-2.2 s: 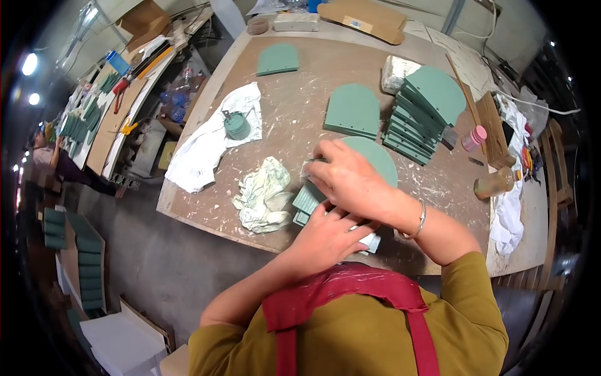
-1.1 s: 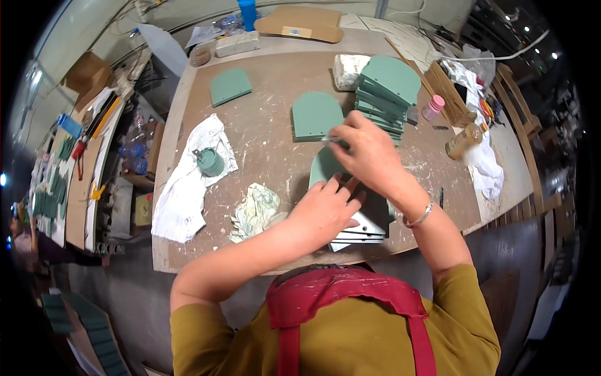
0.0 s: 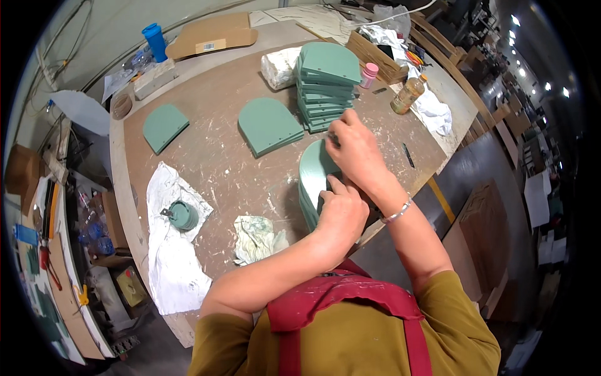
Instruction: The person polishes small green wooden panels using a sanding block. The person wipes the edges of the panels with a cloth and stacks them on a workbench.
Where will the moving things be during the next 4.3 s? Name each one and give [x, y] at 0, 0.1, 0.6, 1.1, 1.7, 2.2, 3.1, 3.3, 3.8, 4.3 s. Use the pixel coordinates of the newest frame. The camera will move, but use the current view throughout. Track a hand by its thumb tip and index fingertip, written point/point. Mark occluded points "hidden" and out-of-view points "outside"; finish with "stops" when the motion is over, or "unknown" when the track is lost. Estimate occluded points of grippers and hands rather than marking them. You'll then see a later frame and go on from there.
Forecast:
small sanding block: [332, 139] [338, 138] [382, 186] [364, 145] [406, 209] [359, 231] [406, 194] [395, 203] [387, 175] [364, 169]
green-stained wiping cloth: [257, 239] [257, 239] [257, 239] [257, 239] [257, 239] [257, 239] [257, 239] [257, 239] [257, 239] [317, 193]
green arched wooden panel: [333, 183] [332, 183] [336, 184] [343, 188] [344, 189] [347, 187] [348, 189] [345, 188] [337, 185] [337, 185]
left hand: [352, 211]/[342, 200] [353, 211]/[343, 198] [359, 209]/[354, 180] [348, 211]/[342, 175] [341, 208]/[339, 172] [347, 196]/[351, 164] [345, 197]/[349, 165] unknown
right hand: [332, 139]/[339, 136] [338, 141]/[344, 137] [387, 183]/[392, 175] [373, 151]/[365, 137] [414, 218]/[407, 199] [364, 245]/[366, 228] [403, 207]/[408, 191] [402, 208]/[397, 193] [399, 180]/[389, 164] [379, 165]/[364, 154]

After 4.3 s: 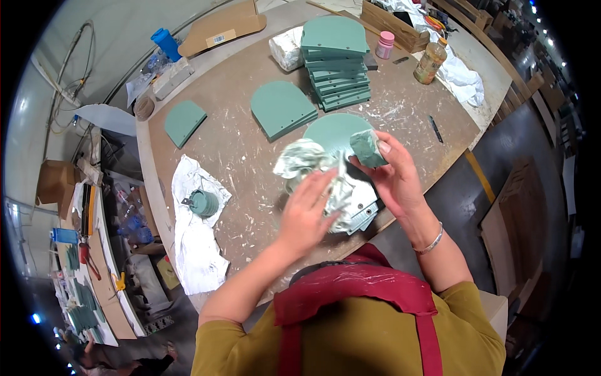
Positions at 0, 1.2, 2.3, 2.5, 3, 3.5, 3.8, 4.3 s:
small sanding block: [368, 149] [328, 197] [377, 179] [414, 165] [433, 106] [392, 110] [315, 187] [317, 164]
green-stained wiping cloth: [317, 177] [394, 142] [298, 191] [277, 198] stops
green arched wooden panel: [340, 164] [368, 153] [373, 154] [374, 154] [423, 147] [372, 168] [367, 160] [360, 166]
left hand: [338, 213]/[336, 185] [399, 164]/[393, 151] [302, 185]/[295, 179] [316, 186]/[310, 191] [398, 195]/[388, 173] [388, 221]/[401, 184] [395, 219]/[401, 183] [395, 218]/[401, 183]
right hand: [383, 143]/[368, 132] [329, 205]/[323, 186] [384, 186]/[374, 166] [424, 170]/[414, 155] [449, 110]/[436, 100] [403, 113]/[392, 98] [327, 188]/[315, 181] [334, 167]/[325, 166]

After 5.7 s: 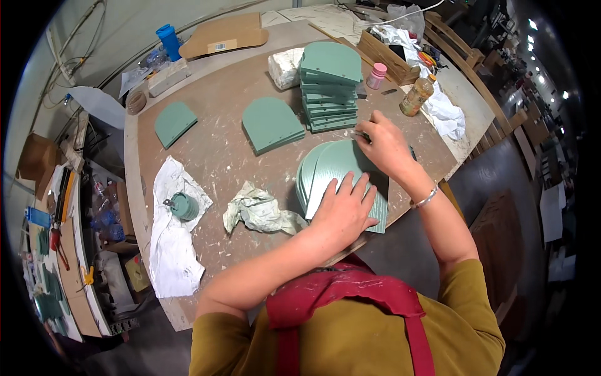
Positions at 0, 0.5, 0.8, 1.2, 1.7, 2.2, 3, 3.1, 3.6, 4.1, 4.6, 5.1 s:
small sanding block: [362, 137] [383, 152] [405, 169] [389, 170] [389, 179] [404, 236] [365, 231] [347, 236] [423, 213] [370, 179] [369, 184] [352, 198]
green-stained wiping cloth: [259, 211] [259, 211] [259, 211] [259, 211] [259, 211] [259, 211] [259, 211] [259, 211] [259, 211] [285, 184] [301, 188] [317, 129]
left hand: [371, 220]/[371, 187] [375, 220]/[371, 187] [370, 218]/[368, 182] [354, 216]/[357, 176] [354, 214]/[357, 173] [354, 199]/[362, 163] [364, 199]/[364, 162] [364, 201]/[366, 164] [336, 166]/[337, 138] [275, 184]/[275, 173] [293, 162]/[296, 143] [320, 111]/[315, 104]
right hand: [360, 137]/[361, 134] [380, 153]/[386, 150] [404, 173]/[408, 163] [391, 181]/[388, 162] [393, 190]/[392, 168] [401, 249]/[408, 228] [363, 244]/[366, 226] [349, 249]/[350, 232] [419, 221]/[427, 205] [379, 179]/[370, 165] [379, 184]/[369, 171] [355, 203]/[349, 187]

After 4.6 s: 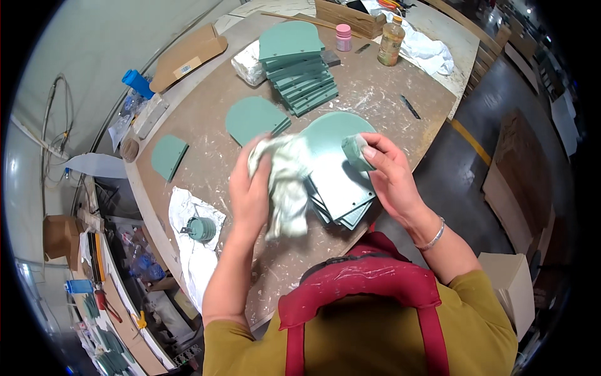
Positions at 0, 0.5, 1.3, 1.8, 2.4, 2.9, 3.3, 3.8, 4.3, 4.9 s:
small sanding block: [358, 152] [342, 173] [316, 197] [315, 199] [312, 201] [310, 199] [378, 66] [319, 113] [363, 81] [383, 104]
green-stained wiping cloth: [285, 180] [288, 114] [320, 109] [357, 112] [377, 158] [367, 102] [368, 170] [353, 218] [284, 221] [279, 239]
green arched wooden panel: [340, 166] [340, 166] [348, 156] [348, 162] [350, 161] [344, 160] [343, 152] [342, 161] [342, 161] [330, 165]
left hand: [273, 157]/[271, 137] [286, 95]/[282, 89] [318, 103]/[309, 98] [346, 116]/[340, 102] [392, 172]/[387, 156] [374, 90]/[368, 82] [391, 186]/[396, 152] [382, 225]/[399, 204] [275, 213]/[259, 203] [299, 200]/[298, 212]
right hand: [367, 149]/[354, 138] [347, 178]/[337, 162] [318, 207]/[309, 188] [317, 209]/[308, 189] [312, 210]/[307, 192] [311, 209]/[303, 189] [390, 60]/[370, 53] [321, 106]/[312, 107] [373, 73]/[361, 75] [394, 95]/[376, 92]

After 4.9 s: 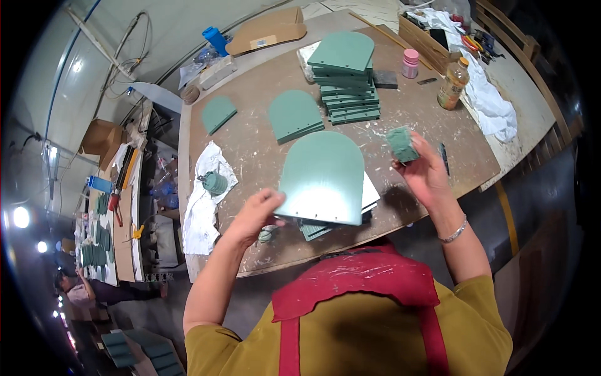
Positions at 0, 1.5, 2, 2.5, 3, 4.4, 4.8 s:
small sanding block: [402, 145] [409, 157] [330, 124] [287, 223] [284, 188] [299, 151] [322, 133]
green arched wooden panel: [322, 179] [293, 111] stops
green arched wooden panel: [347, 193] [347, 193] [344, 173] [341, 166] [343, 181] [351, 179] [360, 173]
left hand: [287, 195]/[285, 204] [266, 126]/[267, 129] [355, 216]/[356, 185] [351, 215]/[355, 189] [350, 220]/[355, 189] [347, 206]/[337, 177] [352, 204]/[338, 183]
right hand: [415, 141]/[402, 131] [421, 155]/[412, 146] [339, 121]/[329, 114] [300, 215]/[286, 217] [300, 185]/[293, 189] [302, 148]/[297, 142] [320, 134]/[321, 129]

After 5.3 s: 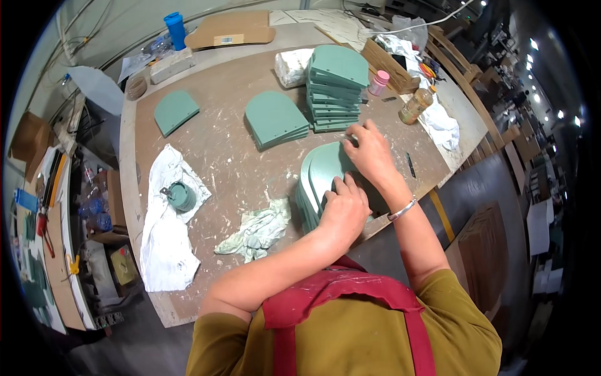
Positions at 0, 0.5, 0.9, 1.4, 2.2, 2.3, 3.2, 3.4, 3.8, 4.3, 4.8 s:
small sanding block: [350, 141] [380, 160] [377, 169] [383, 181] [386, 188] [399, 211] [351, 231] [393, 199] [417, 190] [352, 217] [344, 221]
green-stained wiping cloth: [256, 232] [256, 232] [256, 232] [256, 232] [256, 232] [256, 232] [256, 232] [256, 232] [256, 232] [279, 165] [319, 122]
left hand: [362, 211]/[350, 187] [361, 211]/[350, 182] [357, 211]/[348, 182] [352, 213]/[349, 182] [353, 212]/[351, 181] [353, 211]/[349, 182] [353, 204]/[356, 169] [352, 204]/[354, 169] [285, 201]/[280, 173] [266, 176]/[256, 164] [310, 123]/[303, 118]
right hand: [348, 142]/[351, 136] [381, 160]/[383, 156] [381, 170]/[377, 164] [389, 187]/[379, 171] [393, 196]/[385, 180] [405, 215]/[396, 200] [354, 241]/[353, 226] [395, 208]/[398, 192] [418, 198]/[420, 181] [357, 226]/[344, 210] [347, 228]/[332, 214]

